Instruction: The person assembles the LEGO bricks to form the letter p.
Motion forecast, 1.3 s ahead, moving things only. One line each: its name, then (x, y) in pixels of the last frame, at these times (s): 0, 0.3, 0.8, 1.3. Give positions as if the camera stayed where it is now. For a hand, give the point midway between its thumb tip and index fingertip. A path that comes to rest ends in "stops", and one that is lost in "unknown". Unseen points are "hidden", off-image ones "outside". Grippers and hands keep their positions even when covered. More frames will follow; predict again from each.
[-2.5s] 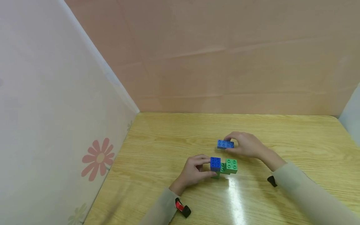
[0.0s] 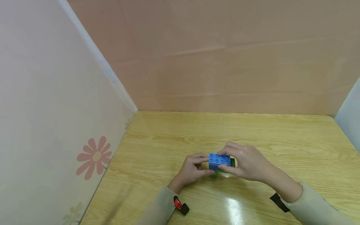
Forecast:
light blue 2x4 LEGO brick: (219, 160) (220, 159) (218, 147) (221, 148)
right hand: (222, 164) (223, 162) (226, 157) (227, 160)

